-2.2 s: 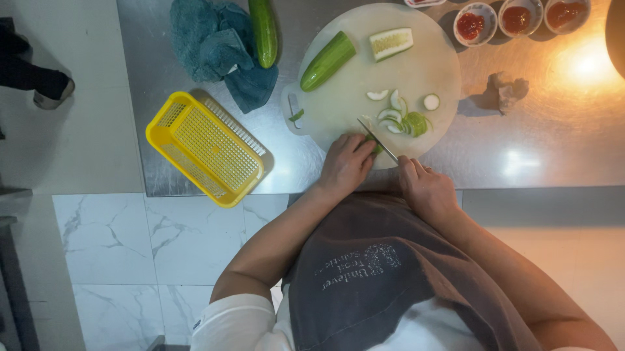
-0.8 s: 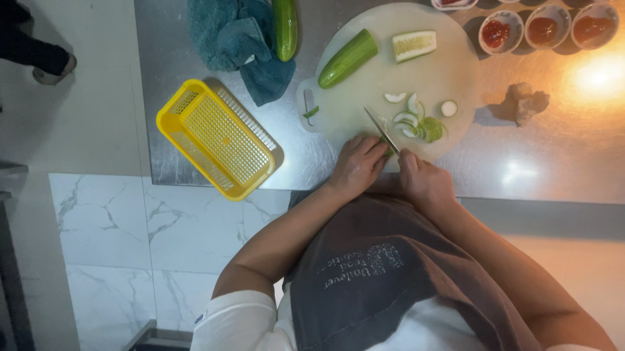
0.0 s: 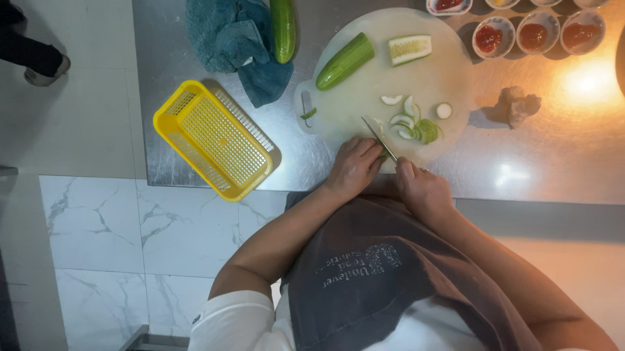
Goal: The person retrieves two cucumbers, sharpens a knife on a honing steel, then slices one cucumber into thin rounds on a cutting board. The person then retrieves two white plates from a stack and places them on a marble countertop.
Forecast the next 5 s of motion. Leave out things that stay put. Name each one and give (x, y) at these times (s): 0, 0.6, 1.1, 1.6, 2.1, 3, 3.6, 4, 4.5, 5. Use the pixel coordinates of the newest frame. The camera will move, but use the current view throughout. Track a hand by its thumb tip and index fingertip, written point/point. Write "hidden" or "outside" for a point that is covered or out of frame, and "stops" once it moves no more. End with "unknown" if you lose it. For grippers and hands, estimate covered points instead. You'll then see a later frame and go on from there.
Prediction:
left hand: (382, 159)/(382, 149) (381, 160)/(380, 149) (376, 165)/(379, 150) (375, 167)/(379, 151) (375, 166)/(377, 152) (374, 162)/(381, 146) stops

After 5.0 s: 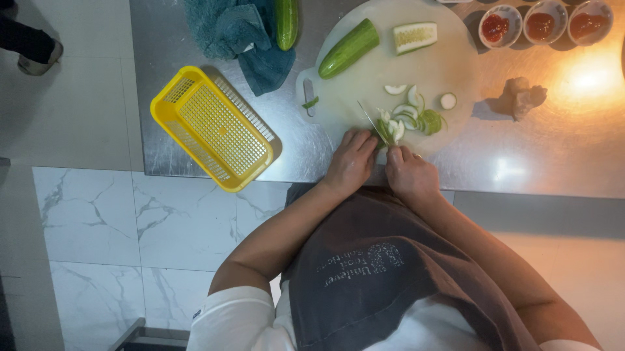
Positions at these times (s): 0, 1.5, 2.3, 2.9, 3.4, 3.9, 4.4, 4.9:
kitchen knife: (381, 134) (371, 123) (381, 133) (371, 120) (371, 123) (378, 134) (374, 133) (372, 135)
right hand: (391, 162)/(396, 156) (382, 153)/(388, 149) (389, 158)/(395, 156) (382, 149)/(388, 144) (381, 151)/(386, 147) (386, 159)/(393, 155) (385, 160)/(391, 157) (384, 163)/(389, 159)

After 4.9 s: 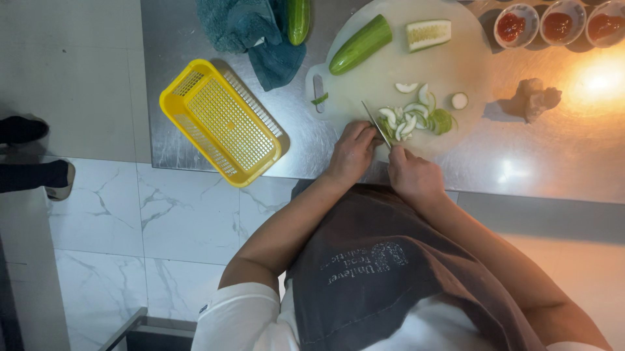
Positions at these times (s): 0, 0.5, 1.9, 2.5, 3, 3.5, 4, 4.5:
kitchen knife: (382, 133) (383, 134) (396, 136) (419, 142) (470, 148) (451, 133) (488, 142) (525, 138)
pile of cucumber slices: (413, 117) (413, 117) (413, 117) (415, 119) (421, 116) (418, 112) (431, 112) (417, 111)
left hand: (376, 141)/(376, 133) (370, 141)/(374, 135) (328, 108)/(330, 93) (367, 111)/(373, 97) (405, 120)/(408, 110) (426, 139)/(431, 104) (436, 117)/(438, 102) (441, 97)/(449, 88)
right hand: (393, 161)/(398, 158) (393, 161)/(400, 158) (410, 159)/(420, 152) (431, 155)/(438, 165) (492, 162)/(496, 176) (468, 153)/(477, 159) (504, 162)/(512, 168) (509, 172)/(515, 163)

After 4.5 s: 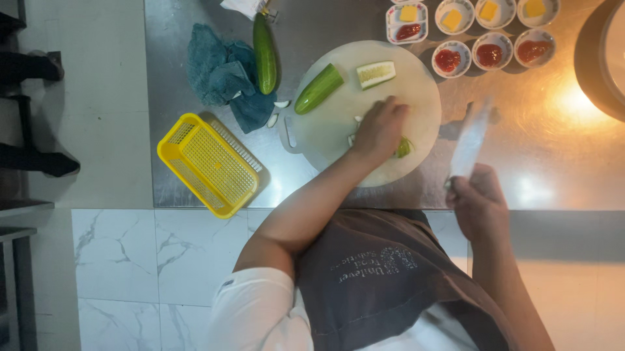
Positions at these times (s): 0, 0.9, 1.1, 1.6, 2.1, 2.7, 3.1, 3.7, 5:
kitchen knife: (468, 151) (363, 153) (376, 157) (365, 160) (344, 147) (392, 155) (407, 155) (392, 152) (348, 165)
long tapered cucumber piece: (318, 90) (324, 92) (324, 128) (321, 153) (322, 156) (327, 115) (327, 119) (336, 120) (334, 151)
left hand: (392, 123)/(398, 115) (329, 104)/(324, 67) (335, 146)/(321, 104) (321, 168)/(308, 147) (321, 171)/(311, 146) (328, 132)/(313, 109) (347, 148)/(351, 136) (345, 130)/(340, 97) (334, 158)/(323, 149)
right hand: (460, 183)/(465, 174) (371, 177)/(377, 160) (385, 183)/(392, 169) (379, 189)/(375, 157) (364, 178)/(352, 147) (395, 186)/(403, 153) (409, 186)/(420, 153) (398, 182)/(406, 148) (371, 199)/(356, 168)

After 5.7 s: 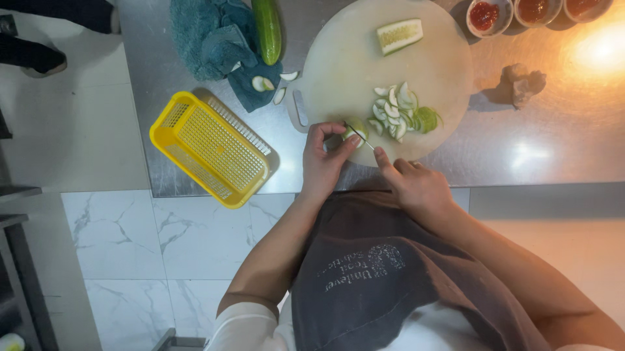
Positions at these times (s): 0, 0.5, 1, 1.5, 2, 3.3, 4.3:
kitchen knife: (370, 145) (368, 141) (384, 153) (391, 160) (383, 149) (395, 131) (389, 133)
long tapered cucumber piece: (353, 133) (354, 132) (360, 131) (365, 130) (329, 149) (363, 133) (364, 133)
lengthwise cucumber half: hidden hidden (323, 124) (321, 53) stops
left hand: (357, 141)/(342, 132) (356, 140)/(342, 131) (308, 124)/(308, 114) (368, 137)/(359, 105) (334, 166)/(316, 128) (373, 149)/(375, 129) (371, 144)/(376, 125)
right hand: (391, 180)/(377, 148) (389, 172)/(376, 146) (402, 178)/(397, 154) (408, 186)/(401, 160) (391, 173)/(392, 145) (409, 162)/(410, 131) (410, 171)/(402, 141)

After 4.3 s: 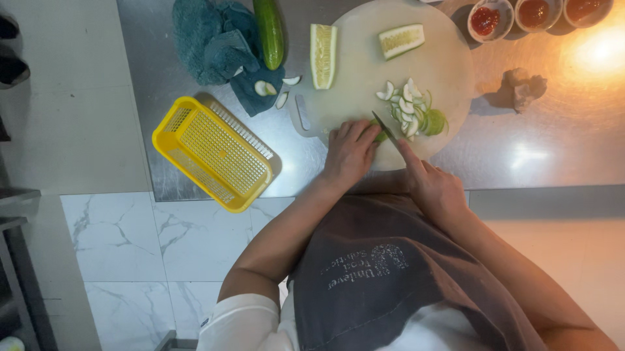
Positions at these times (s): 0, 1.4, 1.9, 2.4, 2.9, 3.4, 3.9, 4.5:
kitchen knife: (392, 136) (387, 136) (383, 132) (381, 133) (383, 139) (380, 135) (378, 139) (375, 137)
right hand: (413, 174)/(405, 143) (409, 176)/(397, 142) (406, 173)/(396, 140) (400, 167)/(391, 138) (405, 178)/(394, 144) (405, 173)/(393, 142) (404, 178)/(391, 144) (399, 174)/(386, 144)

